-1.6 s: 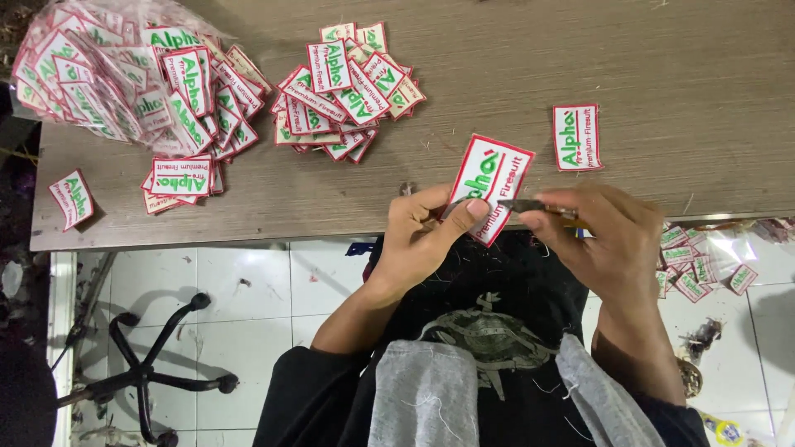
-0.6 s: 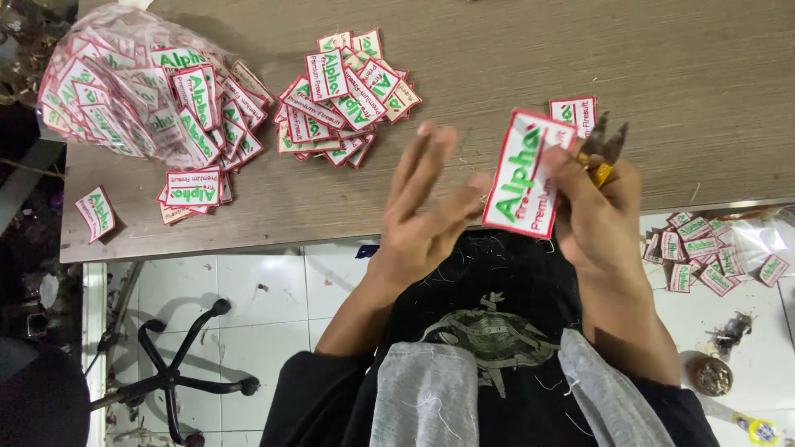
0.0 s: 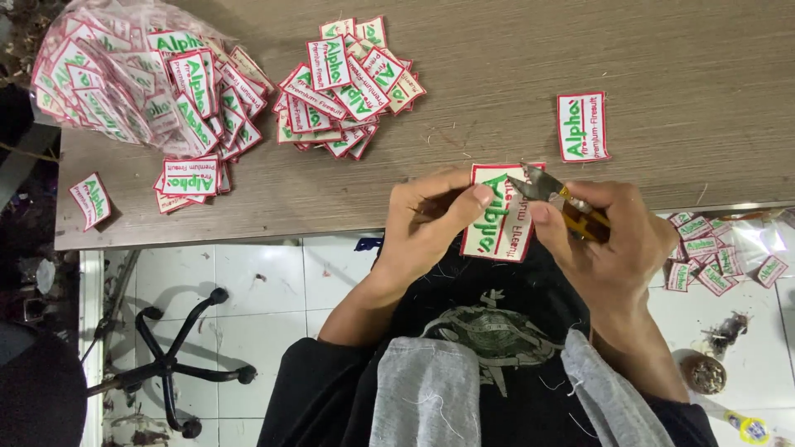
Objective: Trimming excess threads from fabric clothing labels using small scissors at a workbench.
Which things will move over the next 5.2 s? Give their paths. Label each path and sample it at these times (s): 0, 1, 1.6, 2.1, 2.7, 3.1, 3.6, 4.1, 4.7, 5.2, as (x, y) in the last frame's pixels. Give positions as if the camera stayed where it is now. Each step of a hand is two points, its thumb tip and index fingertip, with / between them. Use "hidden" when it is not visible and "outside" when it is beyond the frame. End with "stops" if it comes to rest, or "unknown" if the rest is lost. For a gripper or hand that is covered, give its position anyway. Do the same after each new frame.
red-bordered Alpha fabric label: (501, 212) (494, 219) (494, 165) (508, 176) (508, 171) (510, 173) (506, 171) (516, 169) (505, 172) (485, 215)
yellow-handled thread snips: (562, 202) (691, 147) (557, 181) (561, 182) (561, 218) (559, 225) (584, 225) (565, 182) (562, 210) (561, 207)
left hand: (487, 190)/(499, 191) (480, 195)/(489, 196) (472, 201)/(484, 179) (483, 208)/(498, 196) (479, 199)/(494, 175) (478, 200)/(493, 175) (485, 190)/(491, 206) (397, 128)/(416, 132) (400, 179)/(438, 180) (475, 198)/(456, 222)
right hand: (537, 210)/(576, 194) (646, 116)/(628, 173) (541, 205)/(569, 165) (538, 200)/(575, 165) (544, 226)/(578, 208) (539, 239)/(566, 211) (566, 250)/(584, 205) (528, 181)/(536, 206) (520, 186)/(530, 181) (501, 213)/(513, 154)

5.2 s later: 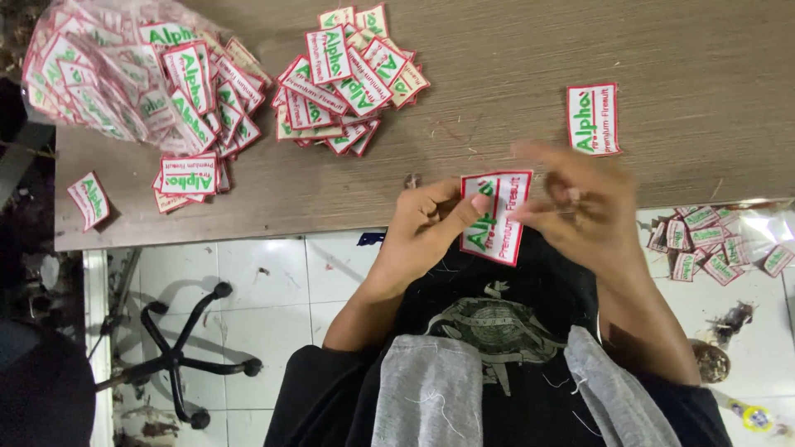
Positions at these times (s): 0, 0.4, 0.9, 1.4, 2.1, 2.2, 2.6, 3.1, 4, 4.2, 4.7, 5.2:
red-bordered Alpha fabric label: (494, 217) (545, 187) (504, 161) (515, 162) (507, 147) (505, 147) (503, 149) (511, 161) (512, 165) (516, 168) (592, 268) (551, 388)
yellow-handled thread snips: (574, 209) (634, 165) (623, 161) (649, 210) (590, 207) (570, 198) (563, 188) (560, 197) (587, 191) (602, 203) (595, 204) (585, 287)
left hand: (484, 199)/(464, 224) (531, 291)/(544, 268) (499, 185)/(505, 188) (493, 186)/(508, 202) (486, 181)/(496, 180) (485, 183)/(497, 184) (488, 188)/(488, 209) (491, 193)/(505, 194) (493, 195)/(508, 193) (497, 199)/(512, 196) (553, 261)/(563, 249) (520, 364)/(542, 362)
right hand: (511, 214)/(524, 152) (584, 133)/(601, 183) (610, 129)/(598, 83) (671, 168)/(645, 95) (577, 225)/(577, 172) (554, 206)/(576, 188) (537, 192)/(569, 168) (542, 201)/(562, 190) (588, 199)/(581, 185) (567, 204)/(582, 180) (602, 190)/(565, 129) (545, 231)/(476, 231)

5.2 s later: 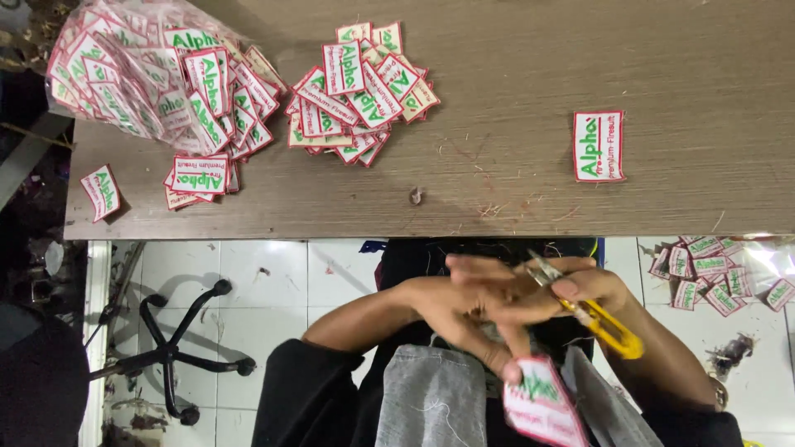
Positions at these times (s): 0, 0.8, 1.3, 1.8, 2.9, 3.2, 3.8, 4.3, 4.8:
red-bordered Alpha fabric label: (544, 404) (519, 43) hidden hidden hidden hidden hidden hidden hidden
red-bordered Alpha fabric label: (599, 147) (599, 147) (599, 126) (610, 209) (531, 251) (543, 255) (548, 230) (538, 257) (534, 257)
yellow-handled thread snips: (584, 305) (686, 178) (626, 142) (678, 147) (590, 197) (596, 198) (593, 208) (590, 208) (619, 213)
left hand: (515, 378)/(537, 377) (485, 66)/(500, 73) (544, 95)/(534, 48) (553, 163)/(534, 180) (505, 196)/(514, 165) (513, 202)/(517, 149) (531, 212)/(523, 169) (512, 189)/(521, 179) (470, 151)/(483, 146)
right hand: (547, 247)/(479, 243) (648, 160)/(633, 162) (591, 139)/(610, 131) (567, 162)/(597, 94) (550, 194)/(592, 174) (561, 185)/(594, 173) (557, 197)/(603, 189) (562, 196)/(589, 190) (560, 198)/(564, 211)

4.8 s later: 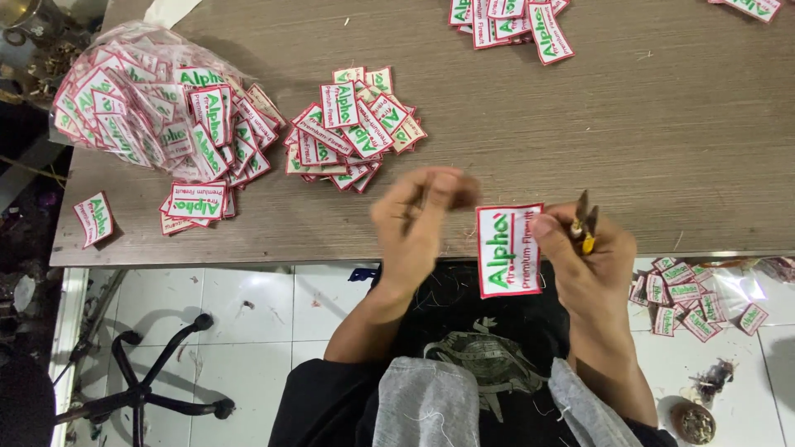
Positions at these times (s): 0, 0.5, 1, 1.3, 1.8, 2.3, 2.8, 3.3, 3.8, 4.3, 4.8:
red-bordered Alpha fabric label: (509, 251) (499, 241) (500, 250) (496, 242) (502, 238) (511, 244) (518, 234) (511, 231) (504, 235) (498, 221) (492, 195)
yellow-handled thread snips: (584, 228) (559, 240) (553, 245) (570, 242) (563, 235) (568, 240) (577, 225) (563, 225) (554, 238) (539, 238) (509, 229)
left hand: (455, 175)/(466, 172) (488, 212)/(495, 207) (492, 218)/(507, 214) (483, 212)/(493, 194) (493, 220)/(480, 186) (488, 211)/(497, 192) (399, 158)/(399, 127) (497, 214)/(494, 187) (491, 211)/(498, 205) (467, 204)/(476, 215) (458, 200)/(465, 207)
right hand: (534, 218)/(538, 228) (540, 239)/(564, 233) (528, 239)/(557, 240) (539, 246)/(580, 239) (538, 239)/(580, 234) (536, 252)/(549, 234) (536, 228)/(538, 233) (529, 226)/(528, 232) (524, 229)/(523, 234) (520, 221)/(527, 219) (489, 233)/(518, 225)

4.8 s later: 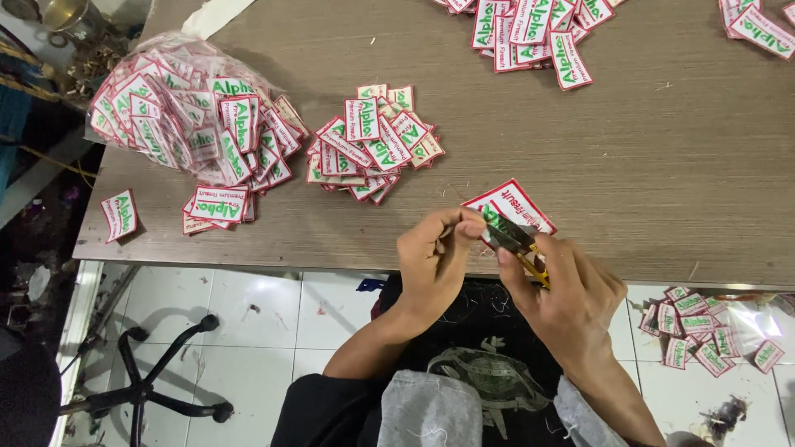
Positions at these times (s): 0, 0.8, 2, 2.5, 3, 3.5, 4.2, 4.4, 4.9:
red-bordered Alpha fabric label: (509, 215) (524, 248) (509, 234) (509, 236) (511, 240) (508, 252) (510, 251) (512, 256) (512, 235)
yellow-handled thread snips: (523, 248) (587, 251) (539, 253) (534, 249) (531, 251) (558, 240) (547, 265) (570, 244) (555, 256)
left hand: (476, 218)/(482, 225) (411, 201)/(427, 235) (483, 230)/(483, 218) (486, 230)/(491, 223) (489, 231)/(496, 224) (492, 237)/(499, 231) (511, 234)/(515, 228) (496, 231)/(499, 223) (498, 229)/(499, 215)
right hand: (504, 251)/(533, 245) (552, 236)/(552, 243) (518, 246)/(544, 249) (517, 246)/(535, 261) (513, 248)/(538, 265) (534, 240)/(554, 259) (517, 255)/(541, 271) (550, 247)/(552, 261) (558, 235)/(553, 229)

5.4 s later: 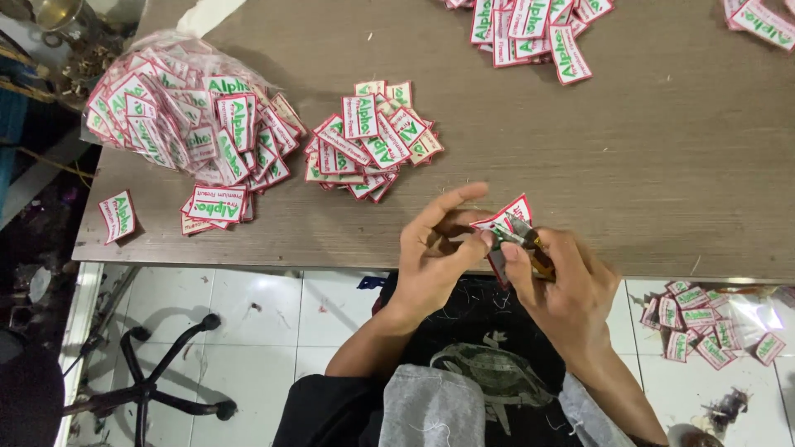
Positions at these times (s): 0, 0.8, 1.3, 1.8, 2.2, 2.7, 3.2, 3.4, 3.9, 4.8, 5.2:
red-bordered Alpha fabric label: (504, 230) (509, 249) (507, 240) (496, 231) (496, 233) (498, 232) (500, 223) (503, 224) (495, 203) (487, 186) (490, 234)
yellow-handled thread snips: (530, 251) (565, 261) (568, 245) (552, 245) (553, 254) (549, 255) (551, 257) (548, 265) (539, 271) (571, 292) (568, 244)
left hand: (495, 234)/(486, 187) (489, 237)/(481, 193) (504, 256)/(508, 239) (494, 241)/(489, 258) (493, 243)/(489, 257) (496, 246)/(499, 249) (493, 240)/(490, 248) (495, 241)/(494, 250) (499, 224)/(514, 228) (484, 199)/(489, 193) (520, 277)/(510, 212)
right hand: (508, 246)/(534, 246) (534, 246)/(534, 257) (538, 234)/(528, 248) (532, 241)/(562, 233) (533, 261)/(550, 245) (530, 255)/(551, 256) (528, 257)/(555, 247) (520, 272)/(546, 253) (520, 224)/(514, 230) (530, 266)/(527, 269) (522, 228)/(537, 213)

